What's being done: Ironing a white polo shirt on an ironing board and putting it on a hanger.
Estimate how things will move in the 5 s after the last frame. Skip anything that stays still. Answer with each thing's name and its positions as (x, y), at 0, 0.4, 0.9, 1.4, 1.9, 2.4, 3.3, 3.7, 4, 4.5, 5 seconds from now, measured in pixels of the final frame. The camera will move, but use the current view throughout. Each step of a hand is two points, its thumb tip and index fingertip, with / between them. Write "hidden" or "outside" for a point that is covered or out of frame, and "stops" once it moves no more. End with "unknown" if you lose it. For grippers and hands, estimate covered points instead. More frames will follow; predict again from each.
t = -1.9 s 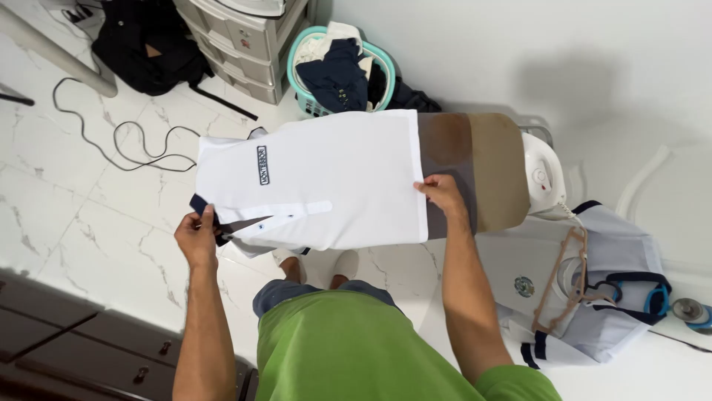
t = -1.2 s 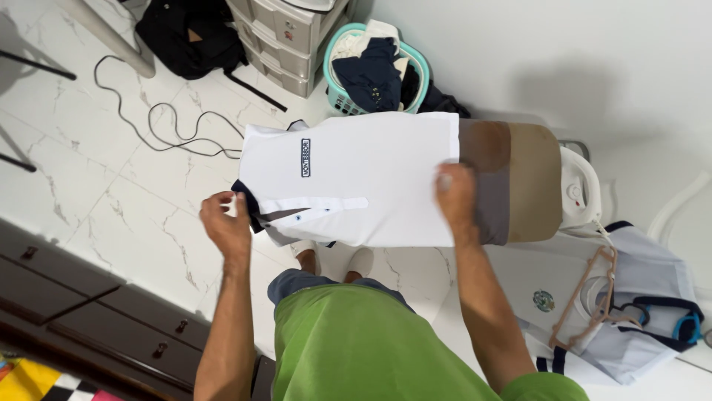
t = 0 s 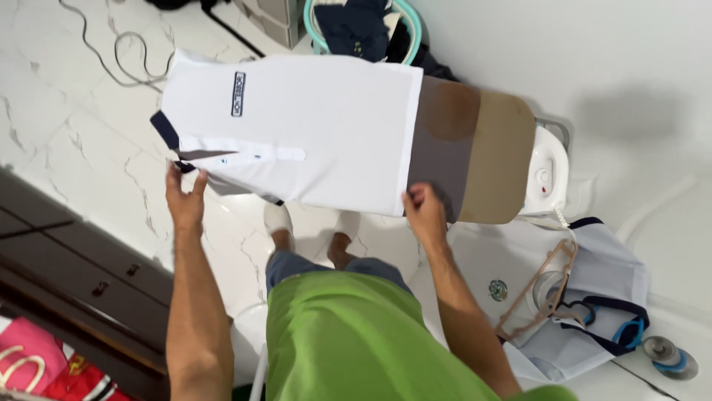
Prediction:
white polo shirt with navy collar: (291, 131) (297, 134) (307, 136) (299, 132) (297, 145) (288, 143) (283, 121) stops
white clothes iron: (546, 173) (546, 173) (546, 173) (546, 173) (546, 173) (546, 173) (531, 152) (538, 169) (568, 207) (407, 185) (384, 140)
left hand: (203, 173)/(172, 164) (196, 169)/(188, 164) (191, 149)/(185, 149) (200, 152)/(188, 145) (194, 162)/(182, 155) (194, 160)/(185, 155) (424, 201)/(430, 180) (439, 206)/(446, 186) (422, 197)/(428, 180) (324, 158)/(330, 148) (310, 114)/(316, 99)
right hand: (405, 194)/(415, 188) (398, 215)/(402, 217) (415, 223)/(422, 224) (411, 159)/(418, 162) (418, 97)/(420, 104) (345, 155)/(346, 138) (513, 167)/(539, 154) (533, 175)/(548, 166) (559, 217)/(567, 210) (403, 194)/(415, 180) (384, 144)/(404, 140)

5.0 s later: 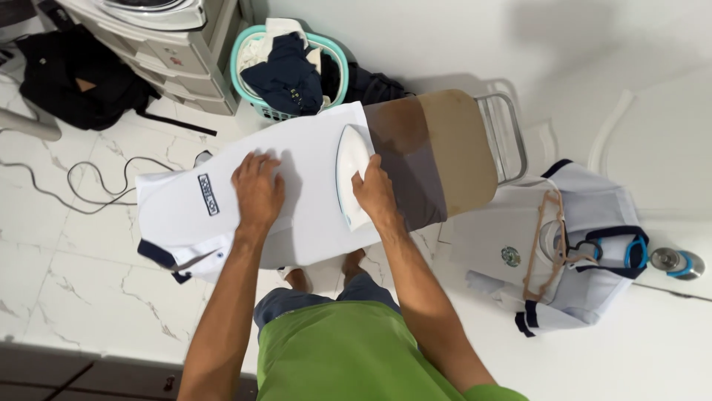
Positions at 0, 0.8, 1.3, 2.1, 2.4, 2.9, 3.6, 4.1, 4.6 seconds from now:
white polo shirt with navy collar: (258, 195) (241, 201) (244, 196) (248, 197) stops
white clothes iron: (355, 176) (362, 168) (369, 156) (378, 145) (385, 165) (399, 188) (386, 145) (409, 192) (395, 186)
left hand: (277, 178)/(277, 163) (342, 114)/(338, 113) (343, 111)/(336, 113) (340, 111)/(335, 112) stops
right hand: (356, 175)/(372, 162) (361, 182)/(373, 171) (367, 172)/(381, 158) (382, 155)/(392, 137) (389, 176)/(398, 157) (402, 204)/(410, 186) (389, 156)/(397, 139) (416, 212)/(422, 190) (399, 202)/(406, 185)

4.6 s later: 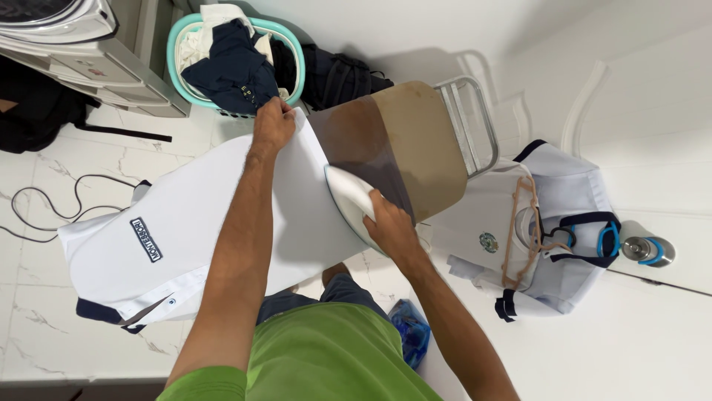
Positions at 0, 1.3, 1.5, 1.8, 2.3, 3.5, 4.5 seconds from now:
white clothes iron: (356, 206) (377, 235) (392, 247) (350, 241) (340, 246) (438, 232) (441, 241)
left hand: (292, 111)/(287, 112) (293, 110)/(289, 110) (277, 121)/(264, 106) (187, 174)/(172, 160) (184, 205)/(168, 191) (337, 235)/(341, 228) (357, 217)/(346, 217)
right hand: (366, 216)/(371, 197) (389, 245)/(391, 225) (399, 256)/(402, 240) (357, 251)/(366, 237) (346, 254)/(360, 238) (446, 232)/(451, 220) (448, 241)/(453, 229)

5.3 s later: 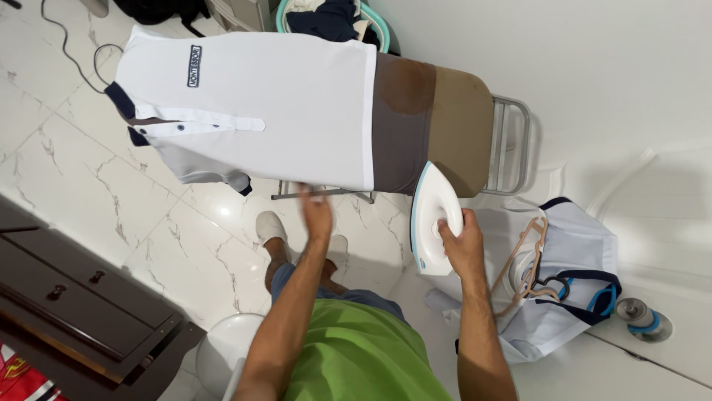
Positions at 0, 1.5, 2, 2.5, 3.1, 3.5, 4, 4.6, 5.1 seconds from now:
white polo shirt with navy collar: (250, 111) (263, 119) (251, 115) (241, 117) (243, 128) (251, 114) stops
white clothes iron: (435, 219) (279, 132) (265, 86) (250, 94) (233, 107) (261, 115) (256, 112) (250, 107) (246, 104)
left hand: (313, 191)/(294, 181) (146, 89)/(148, 105) (138, 84)/(140, 92) (124, 89)/(131, 97) (119, 97)/(120, 94) (130, 107)/(137, 124) (127, 106)/(130, 116) (141, 106)/(134, 116) (148, 118)/(143, 126)
right hand: (440, 221)/(449, 215) (282, 135)/(297, 120) (269, 87)/(281, 65) (261, 99)/(265, 82) (254, 115)/(247, 98) (283, 122)/(277, 107) (280, 120)/(269, 105) (273, 111)/(260, 97) (269, 111)/(255, 95)

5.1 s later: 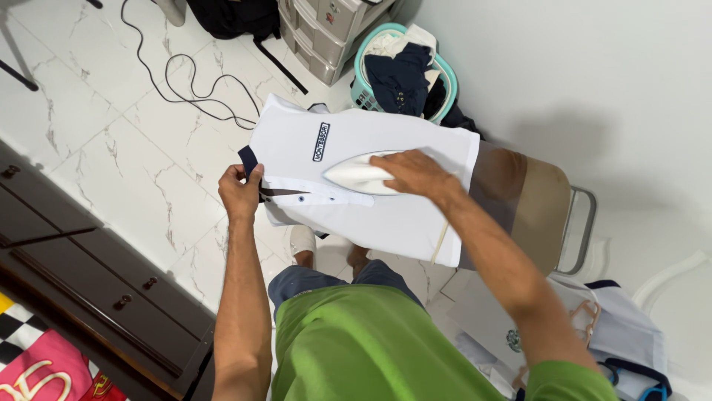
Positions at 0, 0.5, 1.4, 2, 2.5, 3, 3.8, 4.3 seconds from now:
white polo shirt with navy collar: (356, 180) (357, 178) (354, 175) (363, 174) stops
white clothes iron: (365, 174) (370, 177) (373, 167) (398, 182) (407, 181) (424, 161) (449, 198) (401, 210)
left hand: (260, 166)/(252, 173) (261, 166)/(252, 171) (262, 166)/(253, 171) (261, 162)/(251, 168) (278, 174)/(268, 156) (354, 193)/(360, 182) (352, 194)/(357, 183) (264, 164)/(249, 163)
right hand: (386, 185)/(376, 166) (392, 189)/(386, 170) (386, 177)/(389, 155) (407, 191)/(417, 172) (411, 192)/(431, 171) (429, 161)/(449, 152) (457, 196)/(472, 194) (411, 217)/(417, 204)

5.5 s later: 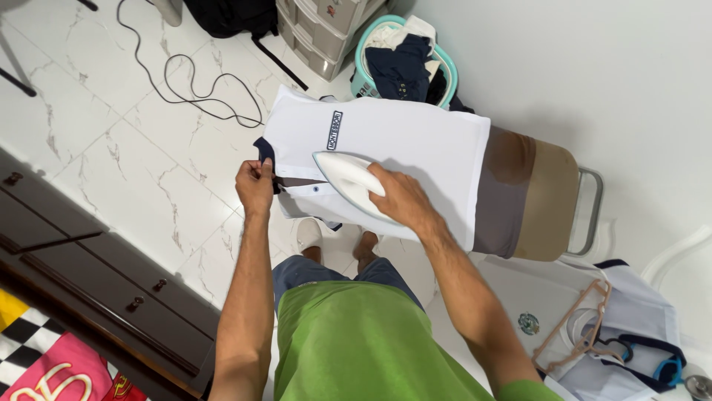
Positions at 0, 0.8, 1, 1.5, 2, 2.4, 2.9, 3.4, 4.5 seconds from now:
white clothes iron: (354, 183) (333, 173) (316, 171) (313, 169) (350, 175) (350, 177) (424, 210) (393, 201) (307, 157)
left hand: (268, 160)/(266, 168) (269, 155)/(263, 164) (268, 154)/(261, 162) (268, 153)/(262, 161) (268, 152)/(262, 161) (267, 153)/(263, 161) (264, 158)/(261, 165) (255, 148)/(256, 157) (264, 147)/(264, 156)
right hand: (372, 194)/(368, 173) (354, 182)/(344, 166) (341, 179)/(331, 163) (337, 178)/(325, 161) (374, 184)/(364, 168) (370, 185)/(360, 169) (437, 217)/(434, 200) (401, 207)/(403, 190) (326, 171)/(323, 152)

